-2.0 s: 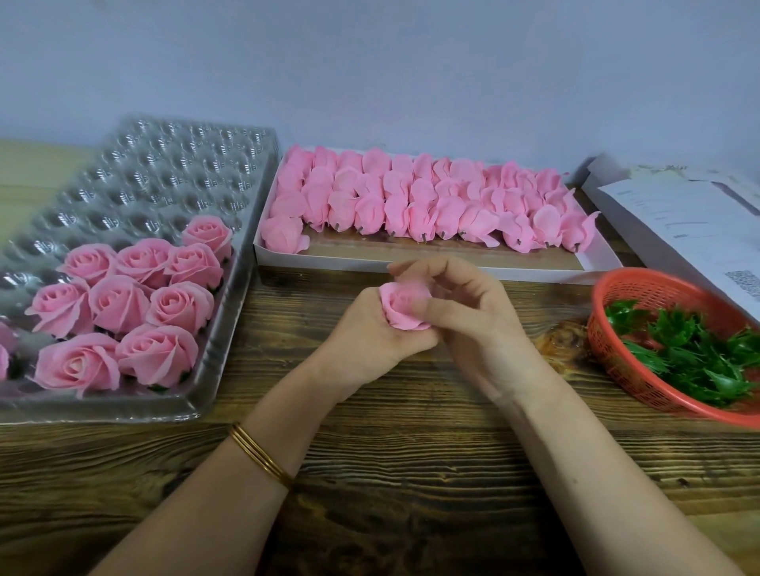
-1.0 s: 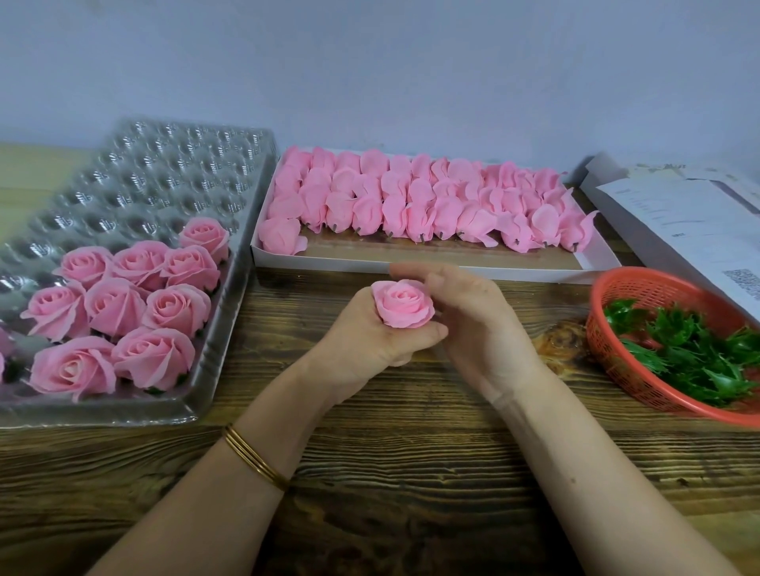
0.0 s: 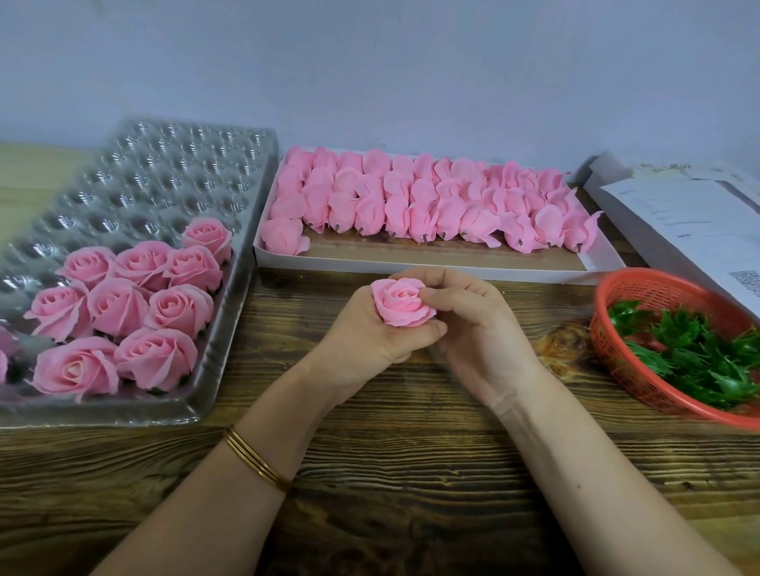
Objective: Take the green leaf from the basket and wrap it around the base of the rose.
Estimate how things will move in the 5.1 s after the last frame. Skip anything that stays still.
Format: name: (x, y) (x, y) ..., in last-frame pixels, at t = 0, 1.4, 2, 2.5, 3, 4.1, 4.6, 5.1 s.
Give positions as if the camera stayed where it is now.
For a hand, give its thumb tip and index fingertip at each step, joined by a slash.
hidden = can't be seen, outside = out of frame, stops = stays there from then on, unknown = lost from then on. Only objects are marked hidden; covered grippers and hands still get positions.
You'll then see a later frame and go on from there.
pink soap rose, open bloom: (403, 302) (413, 322) (419, 326) (423, 324) (413, 319) (411, 316) (404, 308) (392, 296)
left hand: (448, 330)/(447, 319) (445, 354)/(459, 345) (457, 357)/(464, 336) (450, 362)/(454, 332) (412, 400)/(431, 371) (448, 346)/(455, 308) (418, 337)/(418, 303) (421, 320)/(416, 317)
right hand: (414, 297)/(392, 286) (392, 317)/(383, 301) (407, 287)/(386, 292) (377, 326)/(354, 315) (377, 330)/(358, 275) (375, 319)/(366, 286) (374, 317)/(368, 273) (388, 299)/(396, 246)

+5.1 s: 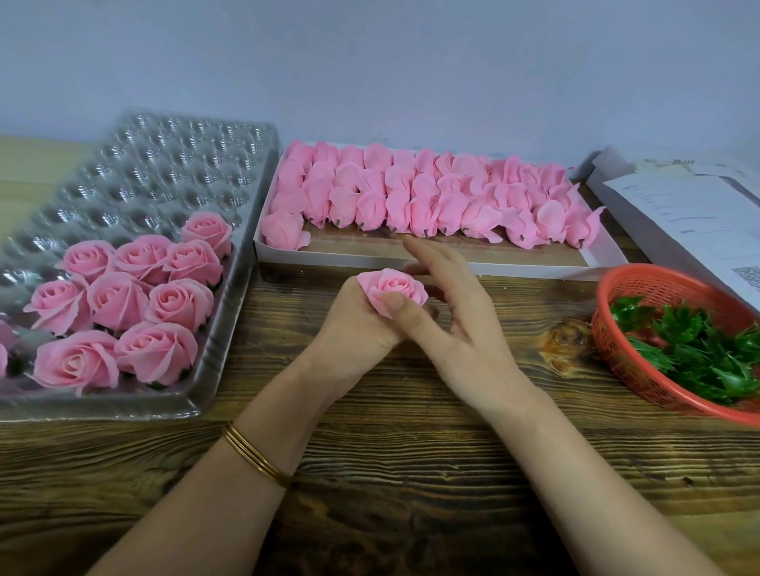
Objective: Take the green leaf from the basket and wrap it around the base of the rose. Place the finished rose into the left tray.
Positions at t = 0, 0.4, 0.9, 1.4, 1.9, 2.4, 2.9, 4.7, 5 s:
pink soap rose, open bloom: (393, 291) (383, 286) (371, 279) (370, 277) (380, 287) (387, 281) (400, 281) hidden hidden
left hand: (422, 316)/(417, 312) (420, 303)/(415, 296) (427, 292)/(422, 284) (425, 293)/(419, 290) (438, 315)/(433, 304) (435, 323)/(404, 239) (446, 290)/(416, 245) unknown
right hand: (389, 293)/(398, 241) (386, 292)/(389, 256) (421, 322)/(404, 284) (375, 327)/(371, 297) (379, 336)/(373, 298) (384, 334)/(381, 290) (381, 329)/(386, 297) (384, 325)/(388, 289) unknown

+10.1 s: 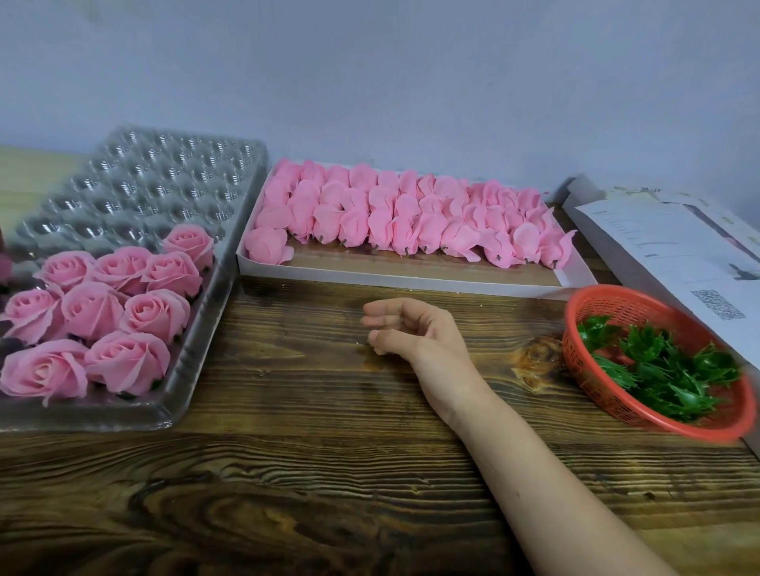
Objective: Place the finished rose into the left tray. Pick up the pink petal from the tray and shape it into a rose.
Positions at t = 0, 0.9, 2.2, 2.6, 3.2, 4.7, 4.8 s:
pink soap rose bud: (267, 246) (267, 246) (267, 246) (263, 252) (266, 247) (371, 297) (372, 298)

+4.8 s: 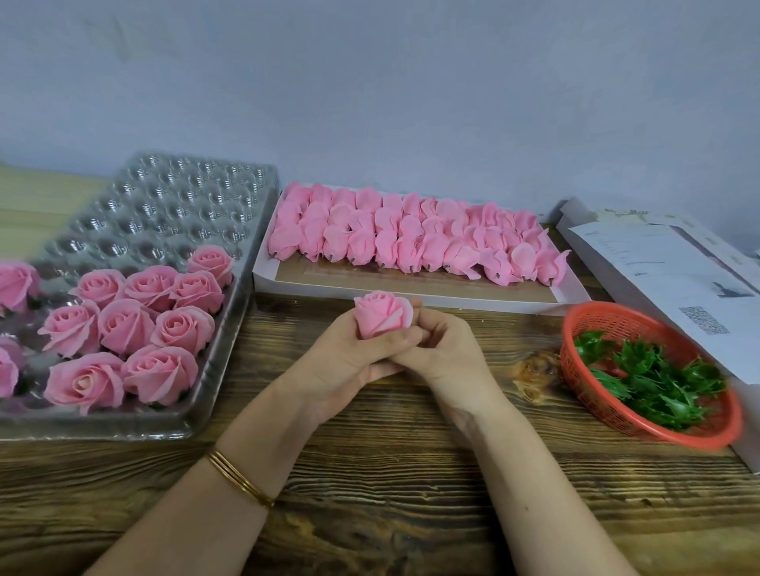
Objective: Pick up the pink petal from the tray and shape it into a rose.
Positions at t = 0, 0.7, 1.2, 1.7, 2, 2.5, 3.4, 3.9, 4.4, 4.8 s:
pink soap rose bud: (382, 314) (361, 313) (357, 313) (376, 325) (379, 336) (373, 332) (355, 311) stops
left hand: (420, 335)/(425, 315) (412, 321)/(407, 315) (405, 321)/(411, 318) (415, 343)/(408, 340) (415, 350)/(421, 332) (408, 346)/(423, 335) (394, 314)/(388, 322) (401, 318)/(396, 322) (393, 311)/(390, 322) (398, 320)/(403, 320)
right hand: (374, 345)/(377, 328) (367, 363)/(360, 333) (358, 359)/(358, 341) (394, 316)/(386, 313) (380, 325)/(379, 316) (372, 327)/(371, 324) (345, 355)/(365, 342) (350, 350)/(350, 342) (344, 351)/(353, 335) (350, 352)/(360, 344)

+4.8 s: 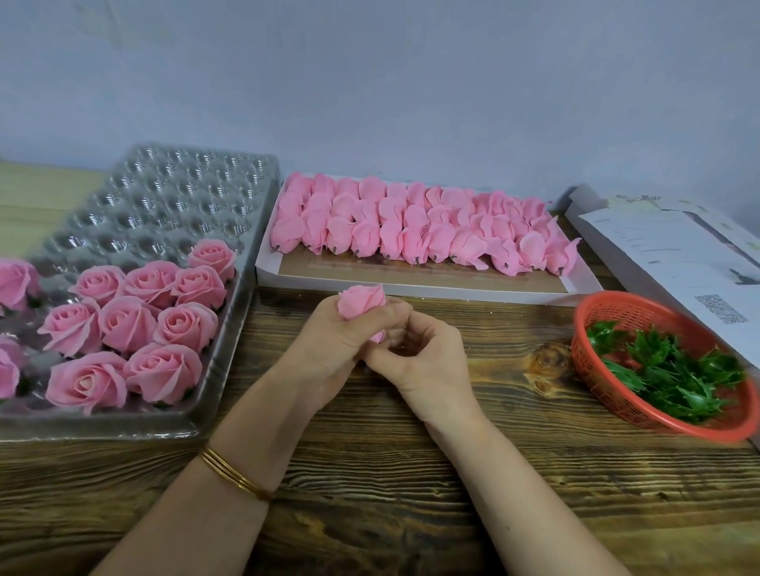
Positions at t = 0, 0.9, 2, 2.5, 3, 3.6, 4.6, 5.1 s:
pink soap rose bud: (362, 305) (361, 301) (382, 327) (384, 326) (354, 299) stops
left hand: (406, 313)/(410, 313) (407, 304)/(403, 318) (411, 328)/(421, 328) (408, 323)/(407, 337) (390, 295)/(386, 316) (397, 294)/(398, 306) (392, 293)/(392, 306) (410, 299)/(409, 313)
right hand: (357, 347)/(367, 338) (356, 347)/(365, 339) (390, 309)/(381, 307) (380, 318)/(374, 316) (396, 327)/(383, 310) (351, 346)/(363, 317) (350, 348)/(366, 329) (353, 342)/(352, 328)

